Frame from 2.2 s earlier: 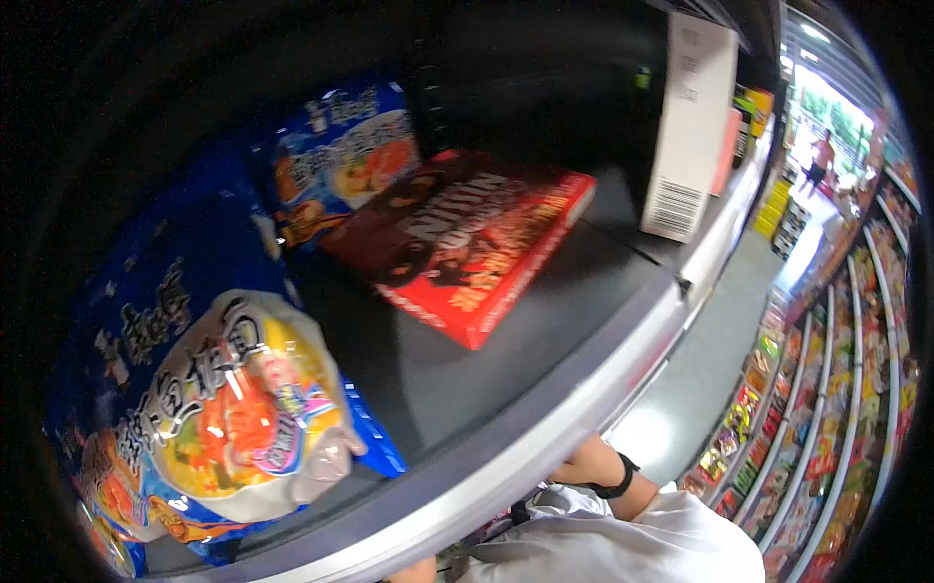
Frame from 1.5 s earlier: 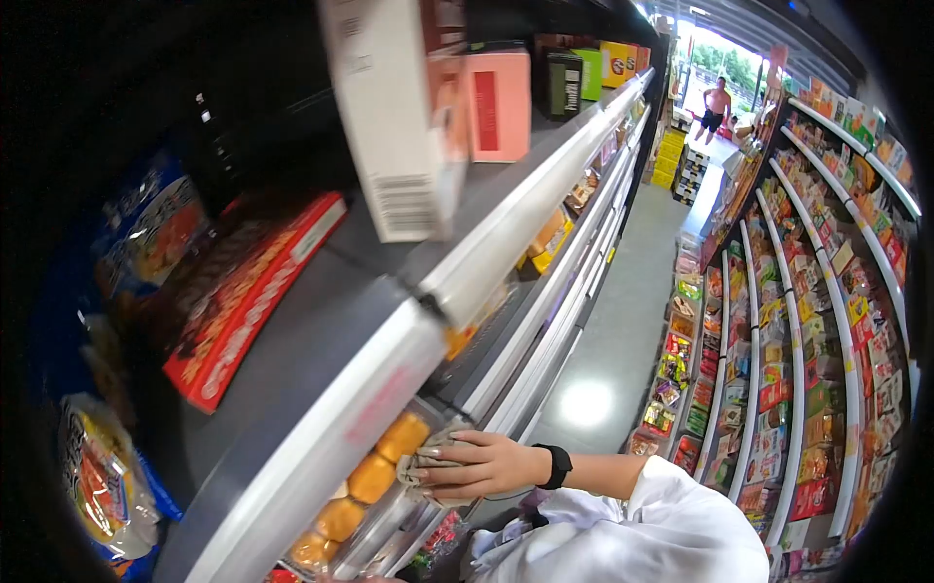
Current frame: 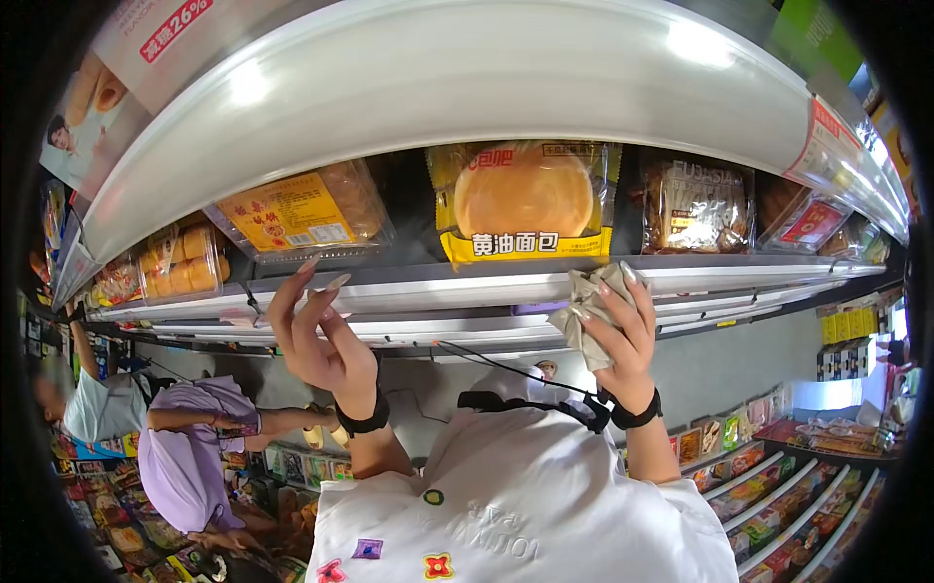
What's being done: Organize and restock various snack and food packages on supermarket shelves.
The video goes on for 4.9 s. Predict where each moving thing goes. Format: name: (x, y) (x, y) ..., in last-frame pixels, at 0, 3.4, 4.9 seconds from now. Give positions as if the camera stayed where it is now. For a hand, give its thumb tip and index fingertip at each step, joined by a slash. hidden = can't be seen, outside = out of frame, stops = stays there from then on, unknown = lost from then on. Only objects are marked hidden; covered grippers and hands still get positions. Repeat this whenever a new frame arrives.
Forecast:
left hand: (317, 304)/(323, 287) outside (710, 261)/(712, 231)
right hand: (580, 336)/(580, 311) (528, 562)/(496, 544) (705, 273)/(709, 243)

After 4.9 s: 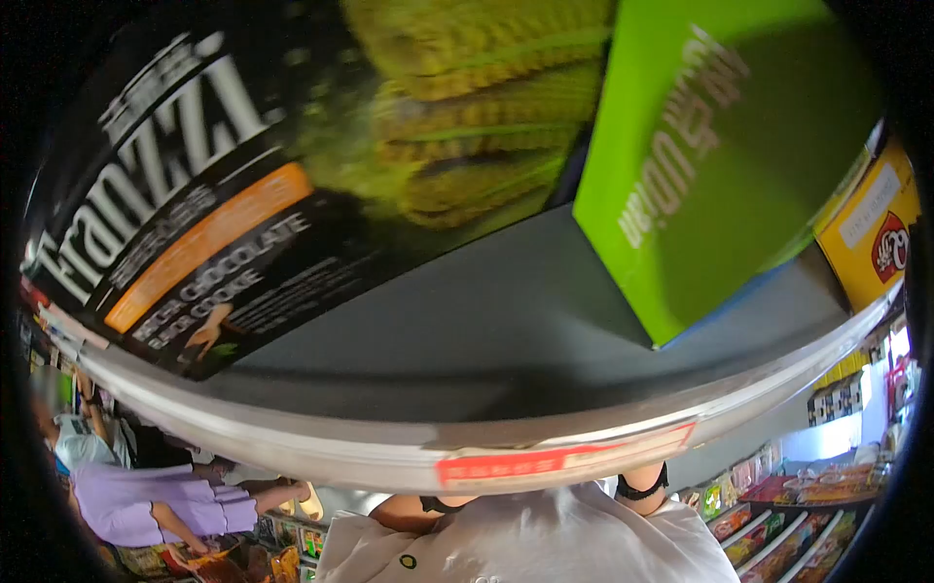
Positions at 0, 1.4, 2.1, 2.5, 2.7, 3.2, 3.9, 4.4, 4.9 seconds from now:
gray cleaning cloth: hidden (702, 442) (688, 440) (693, 435) (666, 448) (736, 429) (731, 416) (708, 407) (679, 402)
Fujasia bread packet: hidden (706, 413) (701, 424) (691, 431) (713, 417) (701, 426) (665, 434) (662, 452) (676, 472)
left hand: (599, 416)/(606, 383) (599, 497)/(618, 427) (644, 431)/(638, 370) (628, 419)/(639, 377) (613, 420)/(627, 388) (626, 408)/(639, 377) (625, 458)/(619, 396) (641, 482)/(635, 390) (653, 468)/(641, 380)
right hand: (598, 423)/(608, 389) (689, 466)/(729, 428) (672, 459)/(695, 430) (686, 443)/(708, 413) (642, 460)/(661, 433) (720, 445)/(742, 419) (687, 483)/(700, 434) (651, 484)/(666, 434) (692, 491)/(699, 443)

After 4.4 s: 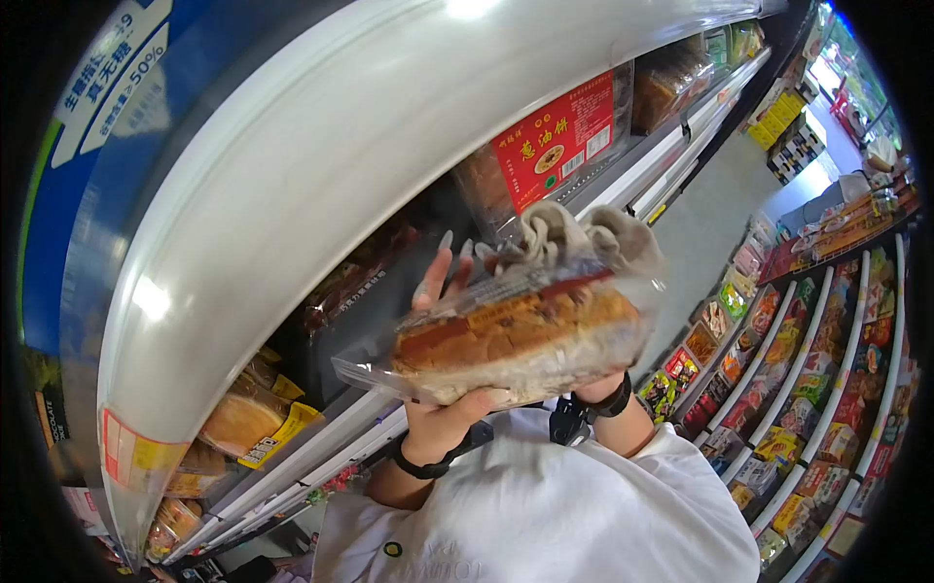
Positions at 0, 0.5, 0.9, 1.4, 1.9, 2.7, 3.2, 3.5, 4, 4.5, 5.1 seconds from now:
gray cleaning cloth: (576, 240) (514, 262) (617, 243) (539, 288) (525, 308) (668, 180) (637, 160) (641, 169) (733, 211) (795, 250) (706, 184)
Fujasia bread packet: (511, 338) (550, 347) (559, 357) hidden hidden hidden (381, 336) stops
clear pastry box with red label: (547, 149) (547, 149) hidden hidden hidden hidden (553, 203) (557, 178) (699, 195) (703, 181) (697, 132)
left hand: (492, 392)/(425, 289) (501, 366)/(425, 274) (495, 385)/(465, 326) (324, 351)/(325, 340) (346, 354)/(336, 338) (522, 314)/(442, 230) (552, 242)/(471, 178) (558, 251)/(481, 194) (684, 316)/(681, 232) (684, 244)/(588, 136) (672, 220)/(580, 133)
right hand: (558, 369)/(547, 300) (609, 357)/(583, 292) (667, 261)/(633, 212) (543, 286)/(536, 245) (511, 317)/(511, 255) (680, 170)/(656, 122) (637, 161)/(627, 112) (668, 167)/(643, 114) (688, 182)/(674, 148) (784, 260)/(786, 241) (699, 208)/(694, 148)

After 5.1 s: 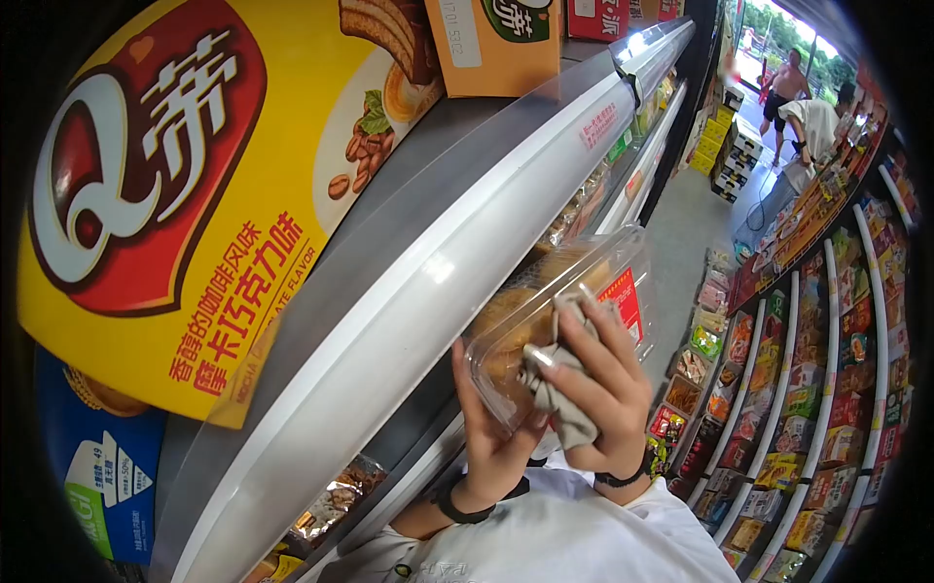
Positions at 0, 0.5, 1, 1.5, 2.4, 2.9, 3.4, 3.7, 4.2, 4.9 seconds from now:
gray cleaning cloth: (562, 386) (556, 332) (524, 362) (592, 293) (497, 411) (432, 539) outside outside outside outside
clear pastry box with red label: (558, 321) (523, 330) (535, 314) (521, 332) (538, 313) (413, 470) outside outside outside outside
left hand: (542, 411)/(448, 339) (495, 404)/(429, 353) (472, 402)/(417, 348) (476, 396)/(404, 350) (458, 397)/(447, 355) (436, 532)/(360, 485) outside outside outside outside
right hand: (557, 409)/(544, 355) (535, 368)/(529, 333) (532, 400)/(505, 358) (582, 325)/(581, 276) (490, 434)/(468, 393) (429, 545)/(411, 557) outside outside outside outside

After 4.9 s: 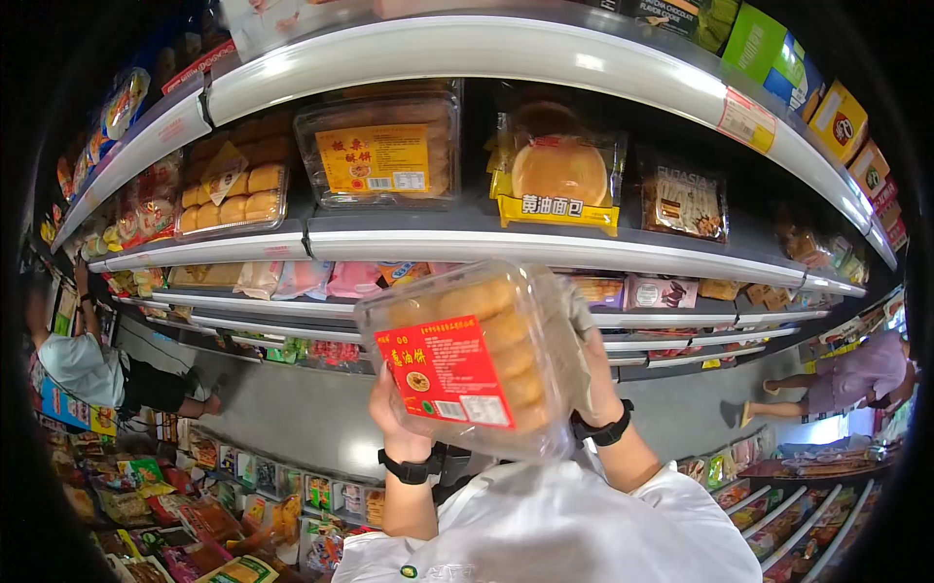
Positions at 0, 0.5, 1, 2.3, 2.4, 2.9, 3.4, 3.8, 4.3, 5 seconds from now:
gray cleaning cloth: (575, 335) (618, 350) (734, 319) (803, 237) (803, 238) (802, 248) (805, 264) (791, 279) (784, 281) (788, 336)
clear pastry box with red label: (467, 360) (536, 365) (655, 324) (765, 210) (766, 210) (771, 218) stops
left hand: (379, 368)/(410, 339) (453, 347)/(477, 325) (587, 353)/(563, 317) (768, 210)/(747, 193) (766, 212)/(746, 193) (774, 218)/(753, 186) (768, 222)/(743, 188) (768, 225)/(740, 193) (771, 231)/(749, 192) (757, 266)/(762, 225)
right hand: (557, 325)/(557, 288) (600, 352)/(583, 325) (724, 343)/(718, 289) (798, 227)/(794, 215) (797, 228)/(793, 216) (796, 239)/(800, 228) (814, 260)/(817, 248) (800, 264)/(802, 245) (790, 266)/(796, 246) (791, 329)/(795, 313)

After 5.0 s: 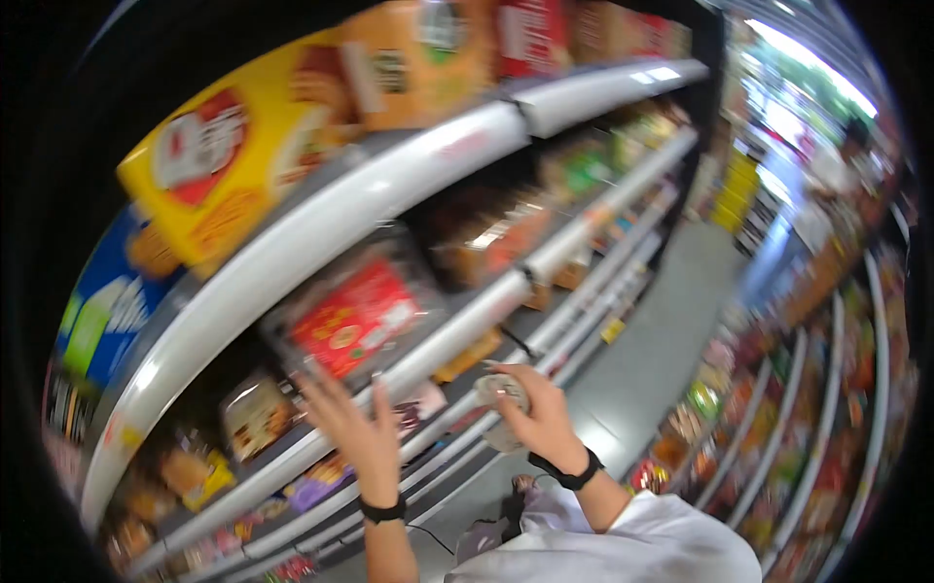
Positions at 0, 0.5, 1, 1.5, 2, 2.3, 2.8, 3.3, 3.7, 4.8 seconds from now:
gray cleaning cloth: (504, 405) (615, 490) (739, 544) outside outside outside outside outside outside outside
left hand: (374, 384)/(314, 363) (426, 431)/(390, 406) (712, 460)/(713, 432) (783, 541)/(791, 535) outside outside outside outside outside unknown
right hand: (503, 392)/(500, 363) (612, 491)/(619, 471) (741, 542)/(753, 531) outside outside outside outside outside outside outside

